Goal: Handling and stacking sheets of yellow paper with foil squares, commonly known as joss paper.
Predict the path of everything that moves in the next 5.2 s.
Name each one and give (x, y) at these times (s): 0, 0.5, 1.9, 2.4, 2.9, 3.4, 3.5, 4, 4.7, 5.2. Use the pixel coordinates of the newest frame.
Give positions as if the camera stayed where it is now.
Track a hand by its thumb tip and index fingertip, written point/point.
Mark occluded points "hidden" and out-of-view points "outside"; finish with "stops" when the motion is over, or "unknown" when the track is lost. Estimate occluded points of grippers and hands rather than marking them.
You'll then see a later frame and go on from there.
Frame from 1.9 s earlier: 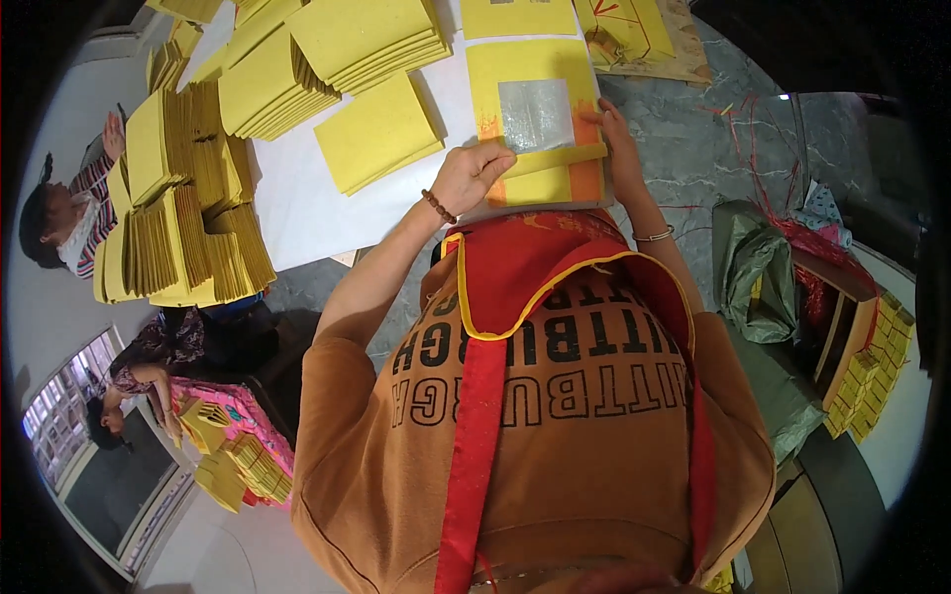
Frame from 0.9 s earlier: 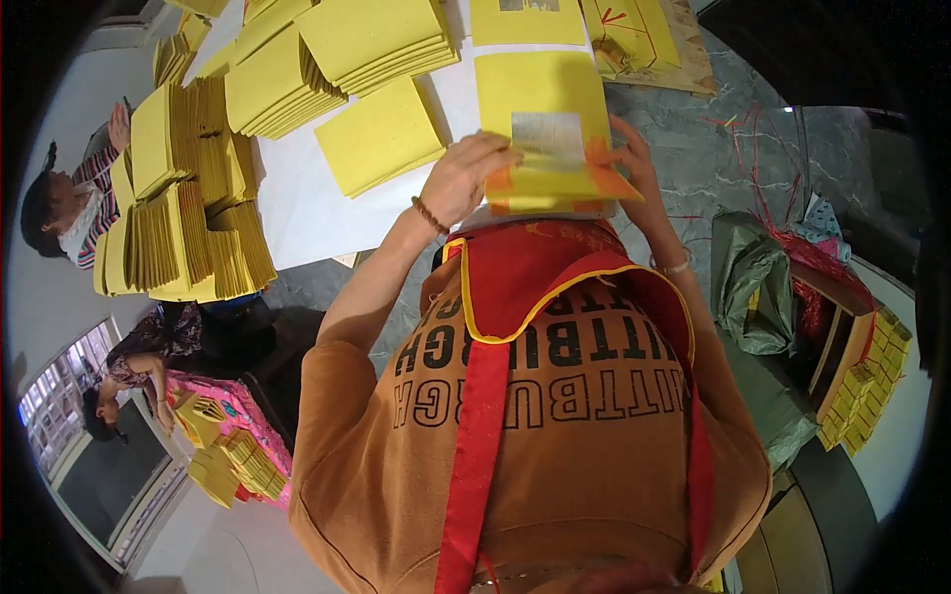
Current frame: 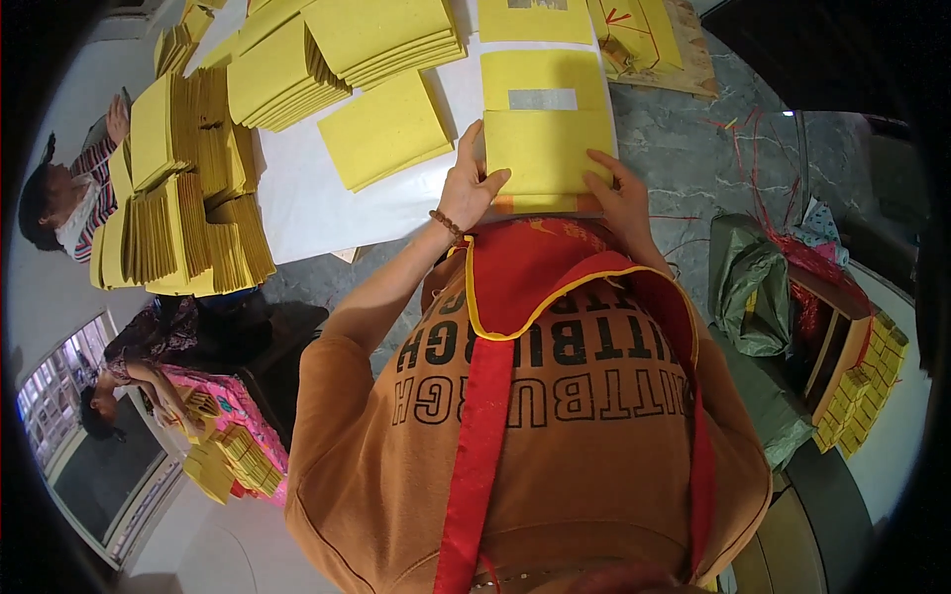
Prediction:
yellow joss paper sheaf with foil square: (547, 151) (547, 151) (551, 149) (374, 110) (388, 125) stops
left hand: (505, 173)/(475, 126) (504, 175)/(482, 125) (551, 184)/(573, 153) (376, 142)/(385, 105) (417, 158)/(414, 124) (424, 146)/(418, 116) (452, 154)/(452, 123) (522, 202)/(541, 181) (522, 163)/(519, 161) (519, 160)/(516, 161)
right hand: (587, 176)/(588, 155) (585, 171)/(587, 154) (607, 180)/(606, 160) (613, 163)/(617, 143) (607, 164)/(611, 145) (585, 167)/(591, 146) (585, 168)/(590, 146) (588, 155)/(588, 144) (616, 134)/(596, 132) (624, 139)/(594, 140)

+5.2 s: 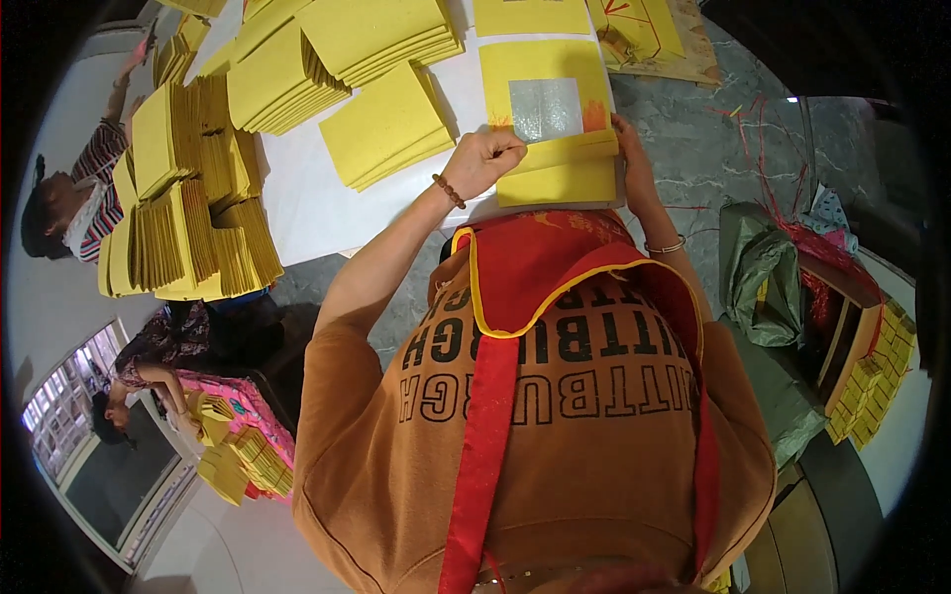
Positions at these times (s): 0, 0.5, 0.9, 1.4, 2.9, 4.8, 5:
yellow joss paper sheaf with foil square: (545, 113) (545, 113) (547, 113) (553, 138) (547, 131) (381, 121) (381, 121)
left hand: (521, 152)/(518, 155) (521, 151)/(518, 152) (501, 161)/(519, 130) (500, 176)/(498, 170) (560, 176)/(562, 130) (501, 181)/(506, 154) (533, 203)/(548, 173)
right hand: (627, 127)/(596, 130) (593, 155)/(590, 134) (595, 155)/(591, 136) (593, 175)/(594, 163) (582, 157)/(593, 134) (586, 154)/(601, 124) (586, 153)/(600, 124)

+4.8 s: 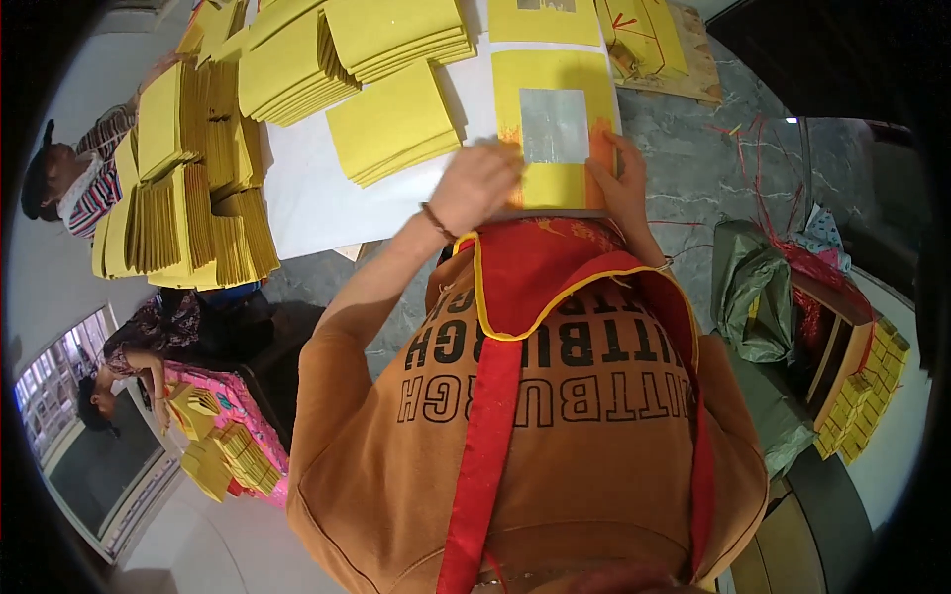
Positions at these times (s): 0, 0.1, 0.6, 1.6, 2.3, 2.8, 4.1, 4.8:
left hand: (506, 184)/(514, 157) (536, 208)/(553, 180) (544, 182)/(539, 178) (530, 156)/(526, 160) (538, 210)/(558, 182) (537, 204)/(556, 182) (517, 173)/(511, 167) (515, 130)/(502, 127)
right hand: (591, 164)/(607, 135) (591, 162)/(606, 135) (624, 145)/(610, 137) (600, 173)/(608, 147) (610, 168)/(607, 148) (610, 167)/(609, 146) (597, 201)/(595, 182) (603, 140)/(607, 128)

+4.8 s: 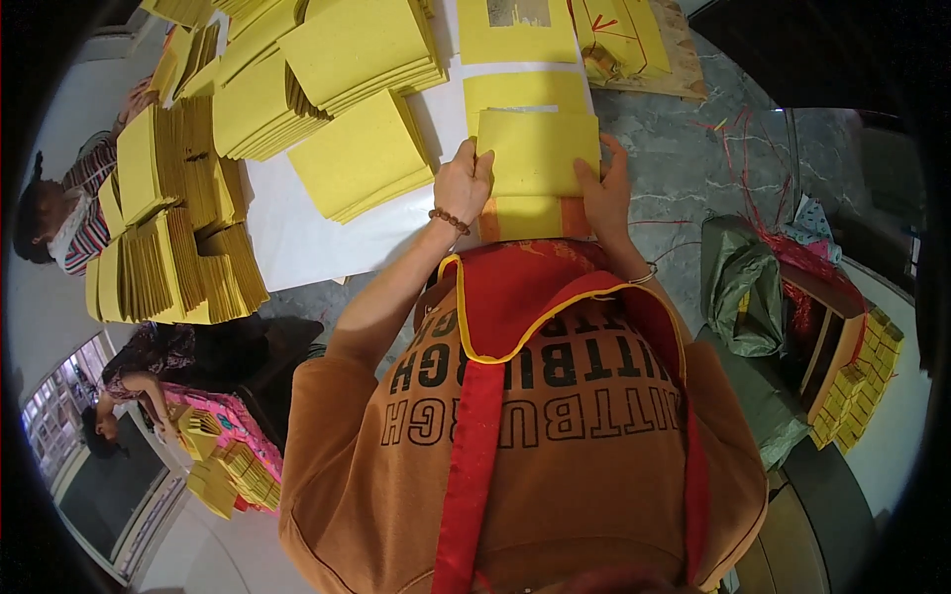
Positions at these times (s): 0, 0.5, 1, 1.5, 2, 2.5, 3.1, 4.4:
yellow joss paper sheaf with foil square: (538, 153) (532, 147) (527, 157) (526, 152) (528, 157) (432, 139) (372, 158) (365, 148)
left hand: (490, 155)/(477, 151) (543, 170)/(544, 126) (536, 197)/(541, 154) (542, 201)/(554, 156) (533, 194)/(552, 164) (407, 144)/(414, 108) (410, 190)/(387, 148) (485, 177)/(464, 142)
right hand: (580, 160)/(585, 146) (576, 158)/(582, 141) (548, 186)/(566, 154) (569, 170)/(583, 139) (572, 171)/(586, 143) (572, 163)/(590, 131) (568, 175)/(584, 143) (580, 159)/(588, 142)

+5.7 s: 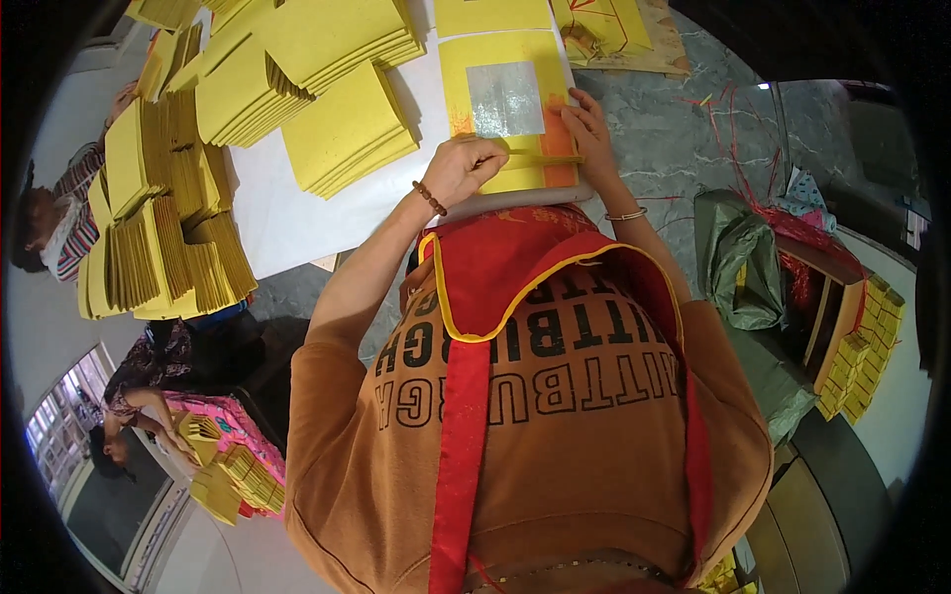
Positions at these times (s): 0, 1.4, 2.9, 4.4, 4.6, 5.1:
yellow joss paper sheaf with foil square: (507, 102) (505, 102) (511, 117) (509, 115) (407, 89) (348, 130)
left hand: (501, 159)/(499, 156) (490, 148)/(492, 150) (468, 133)/(459, 138) (504, 139)/(512, 102) (409, 137)/(394, 80) (385, 161)/(367, 120)
right hand: (563, 113)/(552, 109) (550, 148)/(551, 123) (552, 125)/(570, 96) (582, 138)/(586, 112) (575, 135)/(582, 112) (568, 134)/(579, 112)

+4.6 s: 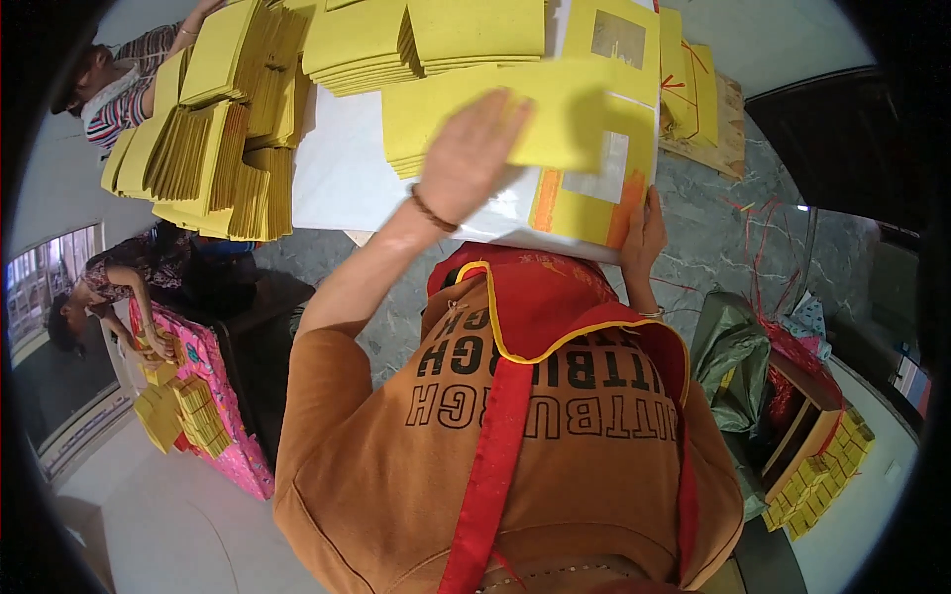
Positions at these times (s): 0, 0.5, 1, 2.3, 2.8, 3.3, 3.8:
yellow joss paper sheaf with foil square: (532, 114) (446, 124) (445, 118) (441, 110) stops
yellow joss paper sheaf with foil square: (602, 174) (602, 174) (602, 174) (594, 165) (593, 161) (593, 158) (587, 187)
left hand: (511, 156)/(529, 103) (467, 166)/(467, 122) (474, 154)/(475, 114) (557, 208)/(554, 204) (553, 199)/(550, 194) (551, 209)/(552, 187) (534, 212)/(555, 207)
right hand: (639, 207)/(651, 189) (634, 204)/(648, 187) (614, 209)/(639, 186) (659, 213)/(633, 196) (658, 214)/(634, 197) (618, 213)/(632, 196) (628, 226)/(634, 209)

